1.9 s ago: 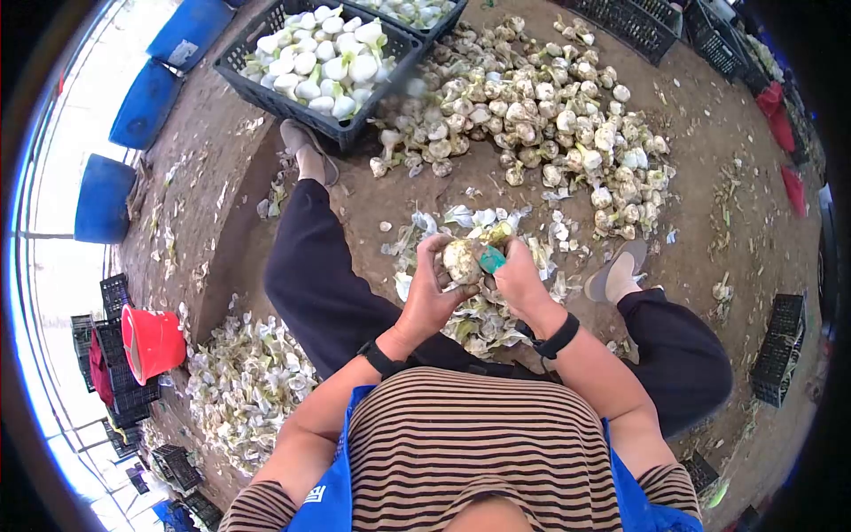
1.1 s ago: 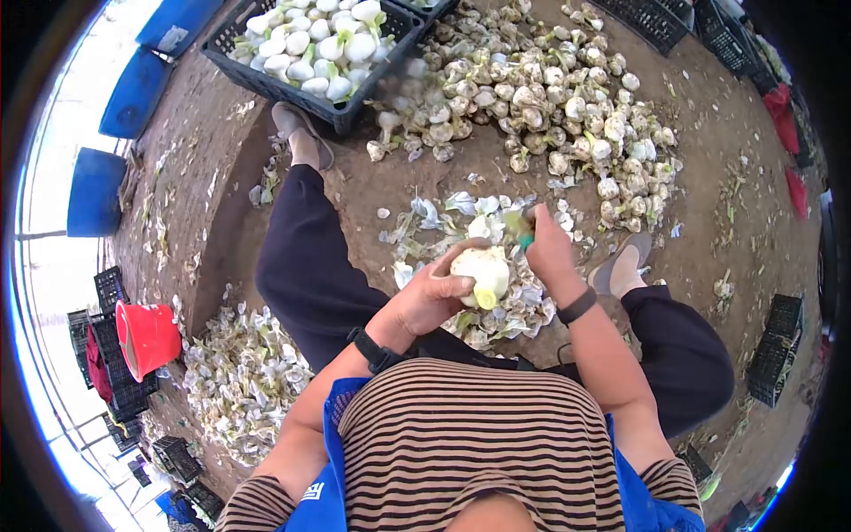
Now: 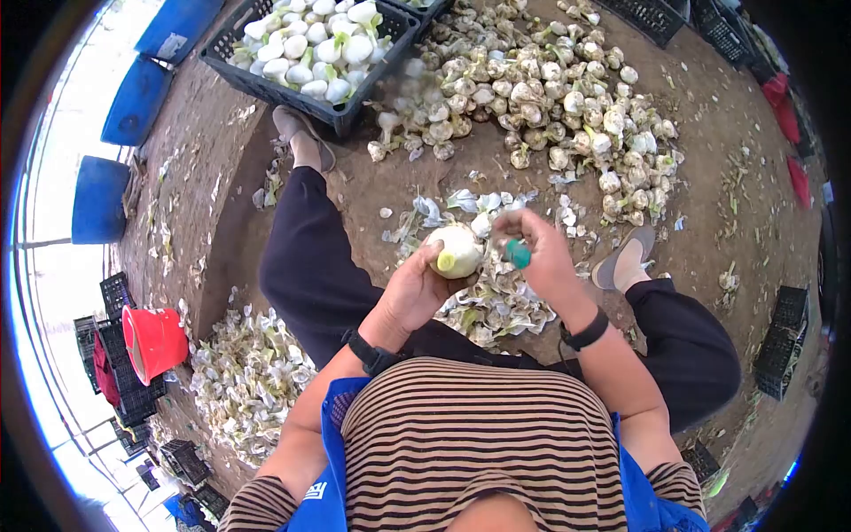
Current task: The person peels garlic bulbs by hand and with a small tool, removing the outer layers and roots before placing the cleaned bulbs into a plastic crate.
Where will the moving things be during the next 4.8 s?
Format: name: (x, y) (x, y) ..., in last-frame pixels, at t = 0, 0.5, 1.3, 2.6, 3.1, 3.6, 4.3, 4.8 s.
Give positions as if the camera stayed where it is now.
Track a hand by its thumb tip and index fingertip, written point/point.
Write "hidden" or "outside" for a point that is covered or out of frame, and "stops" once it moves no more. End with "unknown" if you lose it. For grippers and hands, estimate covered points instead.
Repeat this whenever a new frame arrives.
small knife with green handle: (516, 253) (509, 242) (496, 268) (516, 254) (511, 253) (492, 271) (509, 257) (524, 118)
large garlic bulb with green stem: (455, 251) (481, 281) (462, 270) (469, 262) (475, 268) (477, 265) (394, 121) hidden
left hand: (439, 244)/(462, 234) (462, 273)/(485, 264) (465, 271)/(461, 243) (455, 286)/(457, 215) (451, 287)/(458, 218) (457, 276)/(480, 221) (380, 114)/(394, 111) (422, 120)/(429, 121)
right hand: (500, 242)/(499, 225) (522, 232)/(514, 222) (503, 261)/(493, 248) (513, 243)/(510, 229) (516, 251)/(511, 238) (498, 267)/(499, 256) (517, 257)/(505, 251) (529, 118)/(544, 108)

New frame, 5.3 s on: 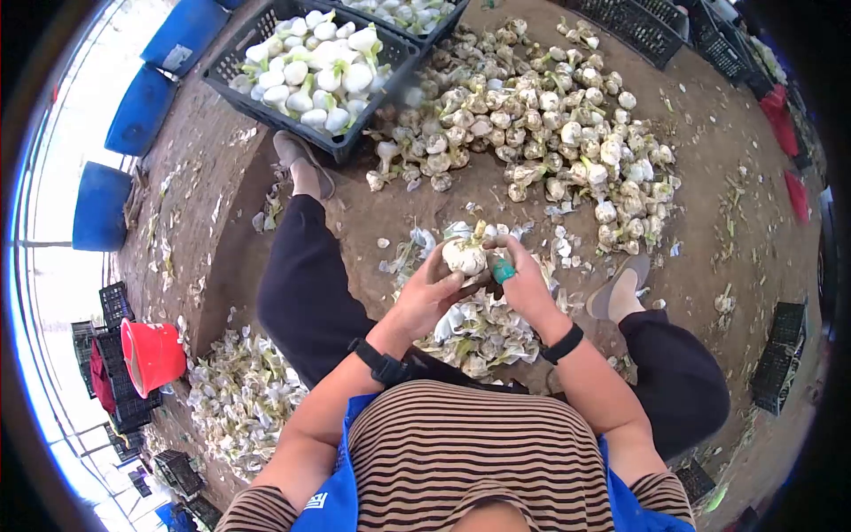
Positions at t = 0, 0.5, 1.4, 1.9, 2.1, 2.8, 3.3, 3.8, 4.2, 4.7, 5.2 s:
small knife with green handle: (501, 269) (492, 296) (500, 293) (523, 299) (545, 291) (474, 308) (516, 297) (504, 288) (523, 238) (504, 233) (496, 310)
garlic bulb with short stem: (464, 257) (464, 290) (466, 274) (467, 291) (468, 296) (444, 286) (465, 301) (457, 256) (289, 90) hidden hidden
small garlic bulb with green stem: hidden hidden hidden hidden hidden hidden hidden hidden hidden (476, 226) (470, 292)
left hand: (465, 274)/(464, 241) (471, 318)/(455, 270) (472, 296)/(460, 253) (447, 274)/(467, 266) (443, 282)/(474, 276) (437, 275)/(454, 269) (473, 328)/(463, 276) (457, 258)/(455, 235) (291, 90)/(306, 85) (461, 231)/(461, 223) (479, 316)/(461, 273)
right hand: (491, 258)/(488, 242) (478, 282)/(481, 269) (482, 284)/(478, 283) (502, 309)/(490, 295) (524, 285)/(505, 271) (484, 296)/(474, 282) (518, 302)/(514, 291) (500, 287)/(489, 275) (526, 233)/(528, 226) (496, 223)/(495, 216) (481, 295)/(483, 283)

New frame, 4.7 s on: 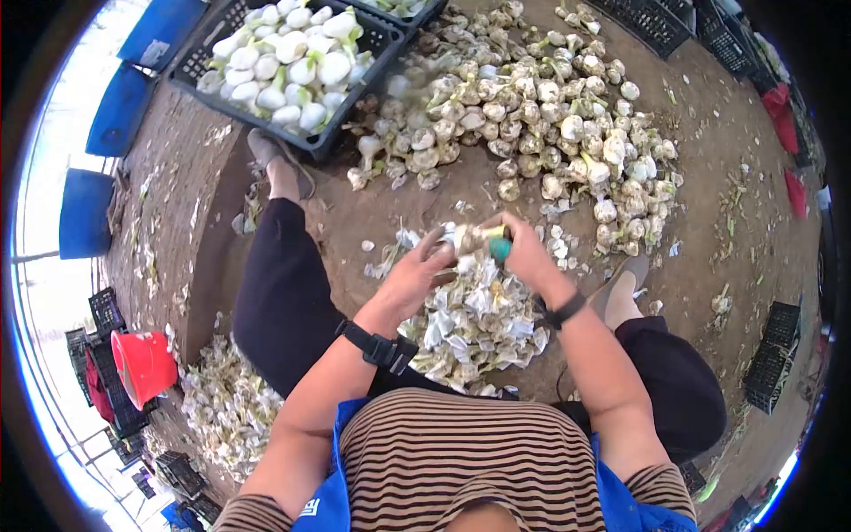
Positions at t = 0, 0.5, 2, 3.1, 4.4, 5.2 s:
small knife with green handle: (499, 247) (489, 346) (478, 339) (499, 314) (488, 328) (507, 193)
small garlic bulb with green stem: (467, 239) (460, 329) (441, 322) (455, 357) (453, 305) hidden
left hand: (450, 248)/(451, 235) (470, 359)/(450, 307) (422, 311)/(452, 303) (458, 370)/(470, 341) (442, 305)/(467, 296) (407, 11)/(418, 25)
right hand: (489, 237)/(489, 228) (472, 333)/(475, 316) (477, 329)/(471, 316) (513, 313)/(502, 301) (488, 315)/(480, 297) (514, 196)/(519, 178)

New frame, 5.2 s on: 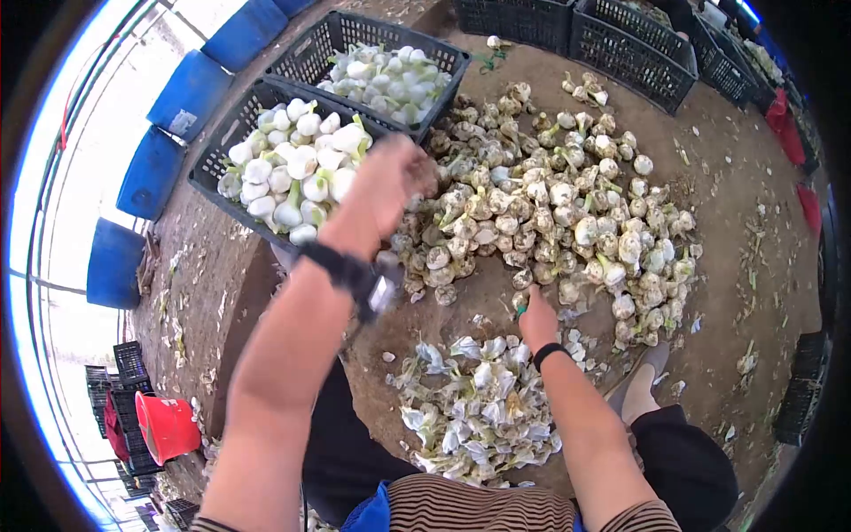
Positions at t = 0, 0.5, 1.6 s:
small knife with green handle: (521, 309) (494, 449) (486, 456)
garlic bulb with dirty skin: hidden (467, 435) (453, 445)
left hand: (403, 145)/(417, 155) (476, 455)/(465, 415) (456, 462)/(446, 434)
right hand: (529, 311)/(533, 291) (475, 440)/(481, 430) (474, 448)/(476, 437)

